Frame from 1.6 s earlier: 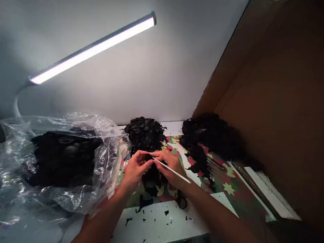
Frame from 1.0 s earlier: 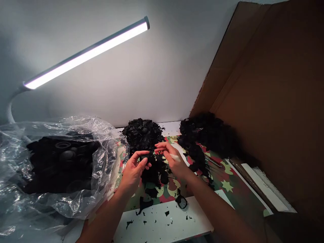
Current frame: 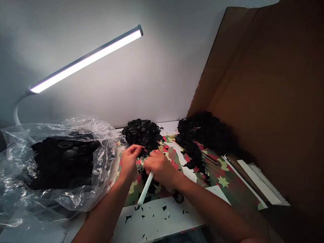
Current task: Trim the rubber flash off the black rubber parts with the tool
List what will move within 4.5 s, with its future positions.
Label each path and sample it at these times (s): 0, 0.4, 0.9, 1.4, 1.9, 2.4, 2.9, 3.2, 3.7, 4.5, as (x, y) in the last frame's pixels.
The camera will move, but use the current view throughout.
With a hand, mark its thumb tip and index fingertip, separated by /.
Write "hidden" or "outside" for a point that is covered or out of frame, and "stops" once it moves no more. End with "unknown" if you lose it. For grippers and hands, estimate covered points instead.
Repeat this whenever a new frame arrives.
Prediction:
white trimming tool: (146, 188) (159, 161) (149, 177) (150, 171) (143, 182) (152, 161) (152, 164) (151, 164) (160, 151) (157, 157)
round black rubber part: (143, 154) (144, 149) (149, 154) (146, 159) (144, 162) (144, 154) (145, 156) stops
left hand: (142, 145)/(143, 150) (141, 149)/(142, 142) (151, 158)/(149, 149) (147, 162)/(151, 155) (144, 153)/(145, 155) (141, 155)/(144, 148) (147, 158)/(147, 150) (148, 160)/(147, 151) (147, 159)/(145, 151) (149, 161)/(145, 151)
right hand: (145, 167)/(148, 174) (155, 150)/(153, 159) (153, 155)/(153, 162) (149, 159)/(152, 160) (146, 165)/(148, 173) (151, 155)/(150, 159) (151, 155)/(147, 155) (155, 153)/(152, 156) (150, 153)/(153, 161) (148, 158)/(151, 162)

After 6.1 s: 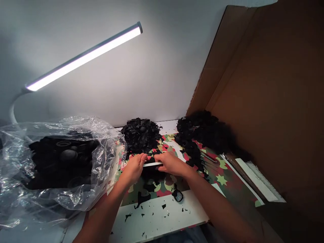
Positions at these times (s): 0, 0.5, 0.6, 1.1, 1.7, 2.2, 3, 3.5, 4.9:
white trimming tool: (152, 164) (182, 140) (177, 142) (165, 164) (162, 173) (168, 156) (151, 167) (154, 174) (163, 149)
round black rubber part: hidden (150, 163) (148, 160) (143, 158) (141, 160) (145, 157) (149, 156) (147, 160) (147, 153)
left hand: (149, 155)/(148, 164) (152, 167)/(151, 160) (150, 165)/(149, 155) (147, 161)/(143, 145) (146, 162)/(142, 145) (147, 159)/(148, 148) (149, 160)/(153, 156) (147, 156)/(150, 158) (146, 157)/(146, 148)
right hand: (159, 168)/(158, 167) (171, 137)/(164, 145) (169, 139)/(159, 146) (151, 160)/(153, 163) (151, 160)/(145, 159) (158, 150)/(153, 150) (151, 158)/(153, 158) (151, 161)/(154, 168) (156, 147)/(153, 147)

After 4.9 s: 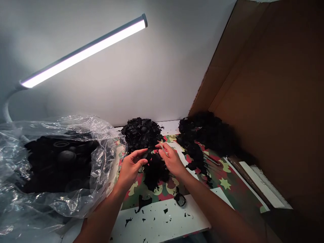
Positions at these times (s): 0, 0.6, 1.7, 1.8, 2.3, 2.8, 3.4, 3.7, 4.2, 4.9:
white trimming tool: (165, 151) (149, 173) (165, 152) (164, 152) (166, 153) (150, 173) (168, 150) (168, 152) (164, 174) (145, 173)
round black rubber part: (149, 155) (149, 160) (146, 155) (146, 158) (148, 160) (146, 164) (146, 157) (144, 156) (148, 159) (149, 156)
left hand: (148, 159)/(147, 150) (146, 164)/(155, 154) (146, 158)/(145, 151) (150, 161)/(147, 152) (147, 159)/(147, 157) (147, 161)/(149, 159) (143, 155)/(146, 151) (140, 152)/(146, 154) (143, 159)/(149, 151) (150, 160)/(145, 149)
right hand: (158, 149)/(155, 149) (152, 161)/(154, 165) (156, 152)/(155, 159) (153, 153)/(153, 162) (153, 156)/(151, 157) (155, 156)/(152, 159) (159, 147)/(155, 157) (156, 152)/(153, 151) (155, 159)/(149, 158) (153, 158)/(150, 162)

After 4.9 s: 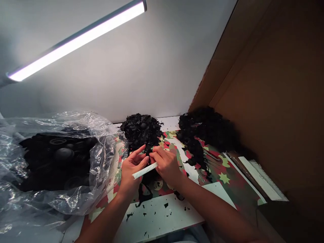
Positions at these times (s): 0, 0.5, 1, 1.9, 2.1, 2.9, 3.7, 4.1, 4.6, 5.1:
white trimming tool: (145, 170) (174, 141) (161, 151) (164, 159) (164, 152) (172, 162) (162, 151) (151, 163) (152, 170) (149, 190)
round black rubber part: (148, 153) (149, 153) (64, 157) hidden hidden hidden hidden hidden hidden hidden
left hand: (150, 156)/(144, 145) (146, 153)/(145, 148) (75, 160)/(71, 146) (149, 159)/(148, 145) (155, 155)/(154, 145) (153, 157)/(146, 147) (149, 152)/(147, 148) (150, 156)/(154, 148) (150, 156)/(151, 156) (146, 151)/(144, 157)
right hand: (153, 155)/(150, 158) (170, 138)/(169, 143) (162, 152)/(156, 153) (157, 159)/(150, 154) (160, 152)/(154, 142) (154, 156)/(156, 159) (158, 147)/(154, 147) (156, 155)/(154, 155) (156, 156)/(155, 162) (148, 164)/(153, 174)

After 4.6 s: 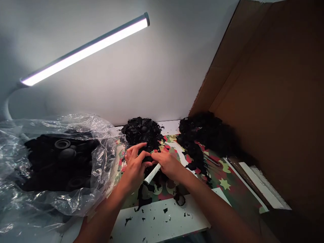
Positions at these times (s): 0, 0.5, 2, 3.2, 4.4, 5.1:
white trimming tool: (152, 173) (149, 194) (168, 156) (146, 185) (169, 147) (166, 147)
left hand: (150, 159)/(152, 159) (147, 154)/(145, 160) (147, 158)/(149, 152) (146, 156)/(149, 158) (147, 160)/(145, 153) (149, 161)/(149, 154)
right hand: (156, 159)/(156, 166) (149, 167)/(153, 178) (160, 153)/(152, 148) (147, 169)/(153, 179) (153, 156)/(150, 162) (153, 154)/(153, 166)

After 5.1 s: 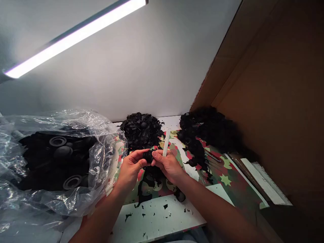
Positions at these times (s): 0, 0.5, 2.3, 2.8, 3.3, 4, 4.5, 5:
white trimming tool: (166, 144) (171, 142) (188, 127) (191, 140) (207, 125) (192, 134) (178, 142) (170, 166)
round black rubber part: (148, 157) (141, 173) hidden hidden hidden hidden hidden hidden
round black rubber part: hidden hidden hidden hidden (206, 129) (176, 139) (149, 156) (146, 158)
small heap of black rubber scraps: (153, 175) (153, 175) (153, 175) (166, 166) (156, 137) hidden hidden hidden
left hand: (149, 159)/(149, 151) (138, 178)/(142, 164) (133, 199)/(141, 189) (174, 171)/(177, 169) (171, 150)/(173, 143) (157, 134)/(166, 137) (151, 160)/(148, 152) (149, 159)/(147, 154)
right hand: (153, 152)/(153, 164) (161, 145)/(157, 148) (191, 132)/(187, 131) (191, 144)/(191, 138) (203, 128)/(201, 129) (171, 140)/(176, 140) (170, 134)/(161, 146) (153, 160)/(154, 162)

